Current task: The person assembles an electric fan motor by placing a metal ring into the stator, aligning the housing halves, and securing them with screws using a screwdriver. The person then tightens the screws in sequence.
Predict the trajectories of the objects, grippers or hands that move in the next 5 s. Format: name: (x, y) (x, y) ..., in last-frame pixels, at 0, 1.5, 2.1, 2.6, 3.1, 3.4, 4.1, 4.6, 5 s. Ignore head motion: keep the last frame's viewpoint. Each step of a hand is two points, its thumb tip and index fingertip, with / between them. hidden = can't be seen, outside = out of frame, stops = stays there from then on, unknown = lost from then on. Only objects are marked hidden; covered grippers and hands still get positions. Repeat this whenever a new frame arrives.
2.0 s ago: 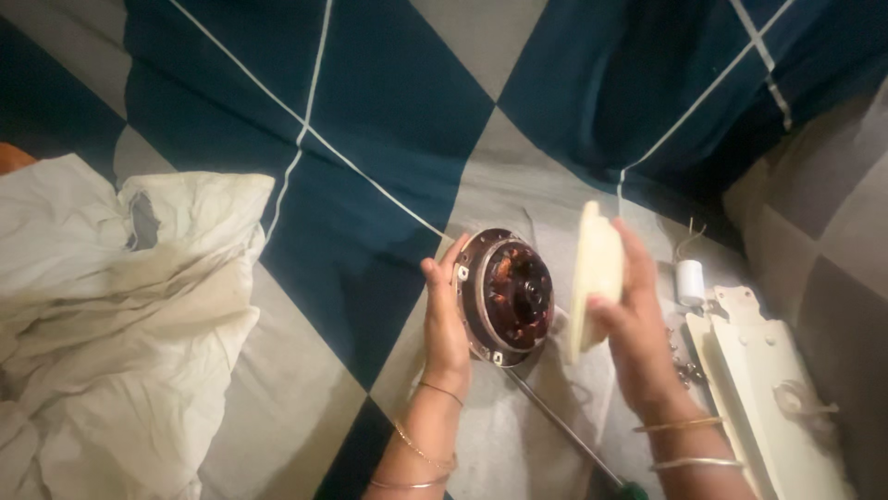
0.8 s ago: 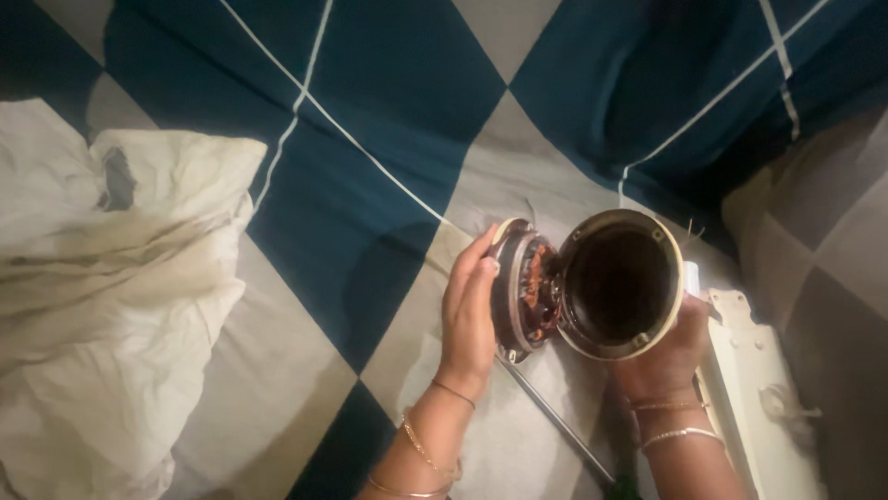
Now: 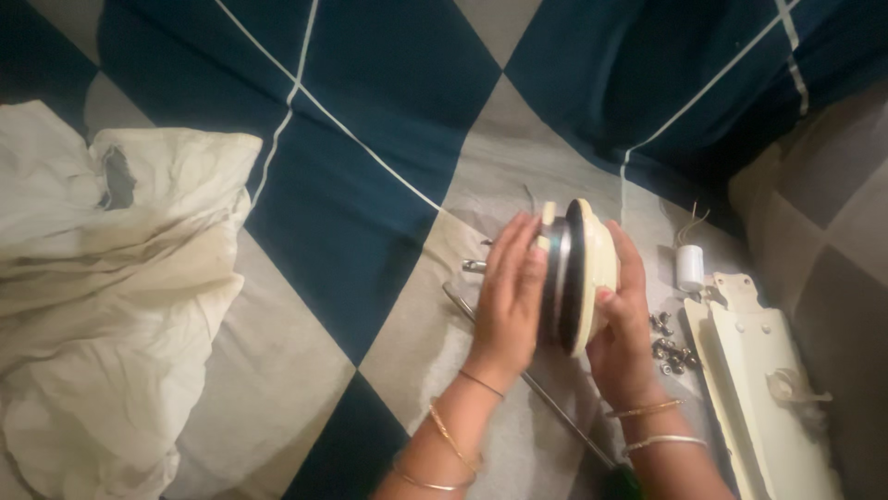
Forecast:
cream fan motor housing with stator and shaft: (552, 275) (481, 273) (573, 259) (537, 272) (545, 254) (551, 257) (552, 251) (532, 256) (520, 259)
round cream motor cover: (591, 275) (523, 270) (609, 291) (568, 302) (583, 281) (597, 284) (592, 270) (546, 275) (533, 225)
left hand: (534, 253)/(535, 217) (459, 273)/(486, 280) (532, 232)/(529, 225) (518, 256)/(542, 231) (529, 266)/(540, 212) (544, 282)/(523, 203) (542, 237)/(505, 207) (501, 264)/(556, 257) (487, 269)/(501, 265)
right hand: (603, 291)/(608, 225) (514, 297)/(564, 227) (539, 343)/(654, 223) (494, 359)/(594, 265) (529, 345)/(620, 197) (623, 296)/(587, 211) (552, 339)/(627, 202) (540, 287)/(598, 218) (542, 312)/(533, 257)

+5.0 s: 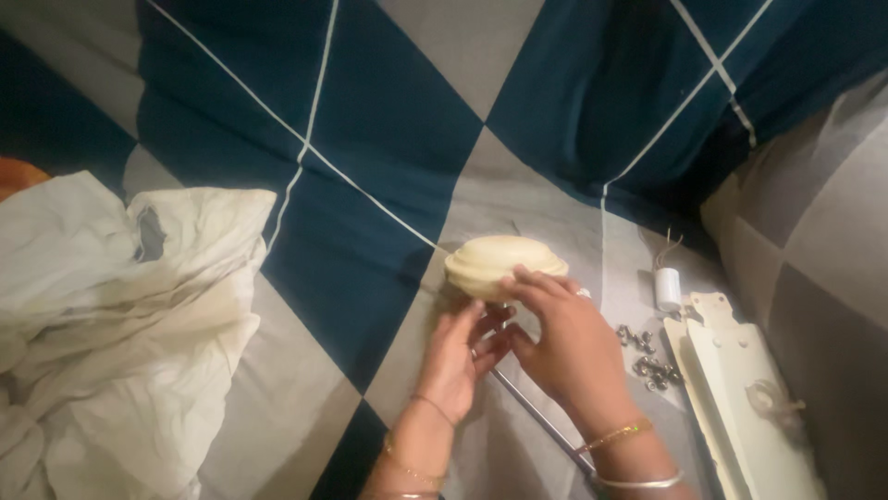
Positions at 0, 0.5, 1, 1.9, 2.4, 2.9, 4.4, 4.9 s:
cream fan motor housing with stator and shaft: (497, 290) (521, 281) (524, 317) (544, 314) (550, 314) (549, 327) (531, 308) (503, 294)
round cream motor cover: (506, 260) (524, 253) hidden hidden hidden hidden hidden hidden
long green-handled screwdriver: (541, 418) (541, 418) (541, 418) (586, 444) (837, 348) (819, 279) (776, 268) (835, 246)
left hand: (469, 301)/(484, 297) (500, 281)/(504, 226) (497, 254)/(482, 268) (457, 278)/(453, 259) (529, 287)/(486, 249) (587, 324)/(531, 279) (556, 299)/(484, 257) (483, 279)/(461, 258)
right hand: (517, 337)/(506, 289) (556, 311)/(576, 257) (580, 273)/(577, 281) (600, 454)/(592, 419) (775, 326)/(769, 331) (691, 309)/(694, 302) (648, 312)/(646, 296) (671, 307)/(669, 289)

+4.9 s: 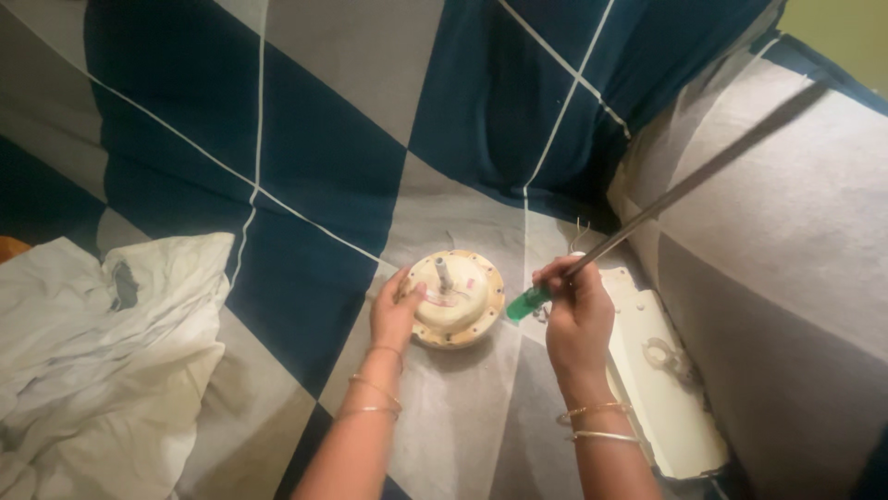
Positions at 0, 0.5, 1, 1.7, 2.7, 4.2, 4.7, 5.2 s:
cream fan motor housing with stator and shaft: (452, 296) (455, 296) (461, 303) (464, 302) (467, 308) (450, 314) (439, 351) (441, 353)
round cream motor cover: hidden hidden hidden hidden hidden (457, 270) (441, 319) (444, 323)
long green-handled screwdriver: (641, 219) (627, 224) (621, 220) (557, 232) (564, 232) (495, 274) stops
left hand: (427, 283)/(410, 268) (440, 284)/(419, 271) (447, 311)/(415, 315) (482, 297)/(429, 273) (495, 309)/(438, 273) (410, 345)/(383, 297) (440, 335)/(439, 308) (430, 336)/(441, 314)
right hand: (559, 285)/(552, 270) (534, 290)/(525, 278) (557, 283)/(546, 272) (529, 302)/(518, 290) (526, 304)/(518, 292) (502, 308)/(501, 287) (459, 331)/(455, 310) (460, 329)/(455, 316)

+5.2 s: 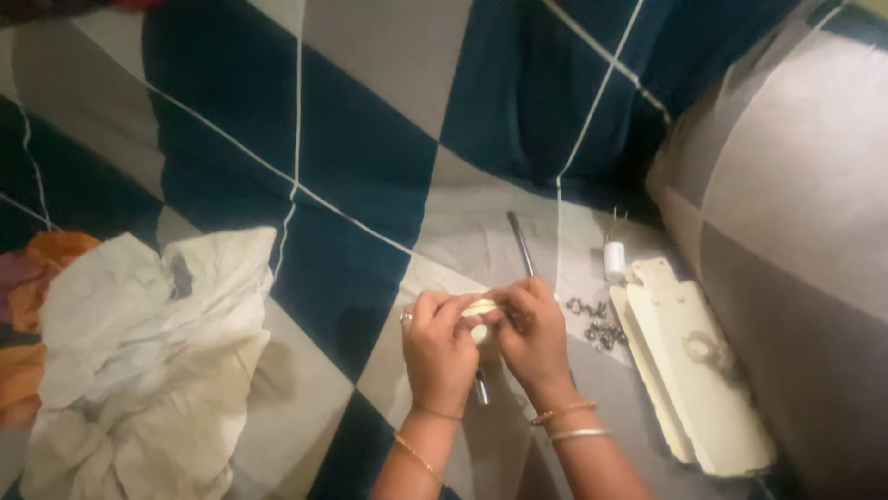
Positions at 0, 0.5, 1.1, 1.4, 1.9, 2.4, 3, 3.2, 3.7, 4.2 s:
round cream motor cover: (479, 304) (471, 286) (479, 288) (477, 293) (469, 279) (476, 289) (476, 282) (475, 286) (478, 295) (481, 300)
left hand: (465, 316)/(475, 295) (456, 302)/(463, 281) (459, 301)/(463, 280) (467, 311)/(468, 289) (443, 298)/(448, 272) (455, 302)/(468, 280) (448, 296)/(458, 276) (451, 306)/(454, 281) (463, 312)/(467, 292) (456, 311)/(469, 290)
right hand: (496, 310)/(490, 297) (490, 304)/(489, 286) (503, 295)/(498, 284) (498, 310)/(502, 261) (499, 296)/(498, 277) (489, 297)/(488, 281) (496, 307)/(507, 291) (498, 301)/(503, 280) (495, 304)/(497, 290) (499, 322)/(502, 293)

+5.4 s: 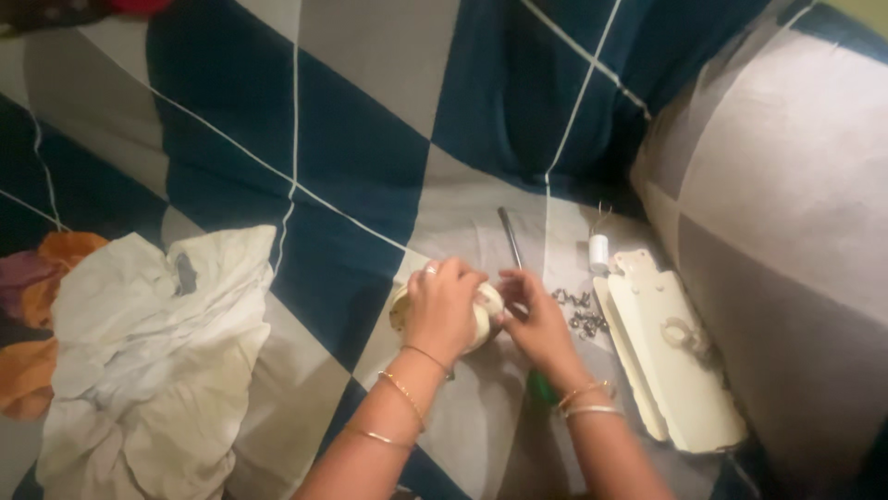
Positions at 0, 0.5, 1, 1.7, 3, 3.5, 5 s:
cream fan motor housing with stator and shaft: (468, 322) (472, 327) (461, 315) (447, 314) (442, 313) (443, 315) (483, 322)
round cream motor cover: (488, 293) (475, 284) (468, 271) hidden hidden hidden hidden
left hand: (484, 301)/(484, 283) (456, 294)/(460, 276) (449, 274)/(450, 265) (413, 264)/(432, 268) (393, 266)/(423, 271) (396, 269)/(424, 273) (456, 316)/(469, 283)
right hand: (496, 317)/(501, 279) (493, 307)/(494, 286) (493, 312)/(496, 280) (474, 331)/(492, 272) (456, 342)/(444, 313) (454, 342)/(441, 318) (603, 297)/(612, 290)

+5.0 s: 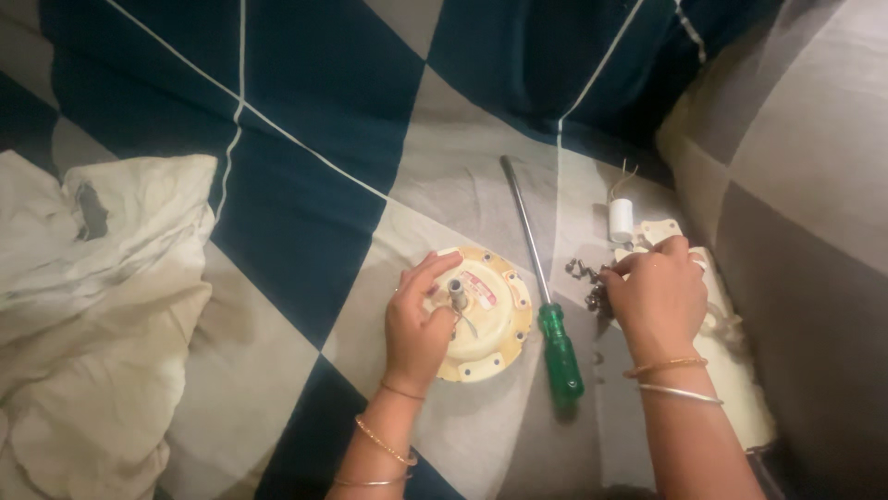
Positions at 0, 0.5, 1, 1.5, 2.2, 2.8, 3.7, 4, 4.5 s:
cream fan motor housing with stator and shaft: (475, 312) (479, 318) (471, 328) (472, 324) (467, 328) (480, 287) stops
small metal screw: hidden (601, 239) (506, 258) (510, 259) (508, 239) (524, 213) (521, 227) stops
left hand: (439, 305)/(457, 262) (480, 340)/(478, 270) (488, 315)/(481, 264) (482, 315)/(467, 270) (452, 266)/(452, 255) (444, 241)/(443, 227) (437, 239)/(441, 222) stops
right hand: (608, 278)/(617, 271) (603, 243)/(607, 243) (513, 261)/(512, 244) (518, 259)/(510, 250) (515, 239)/(507, 231) (529, 219)/(523, 205) (530, 225)/(515, 219) stops

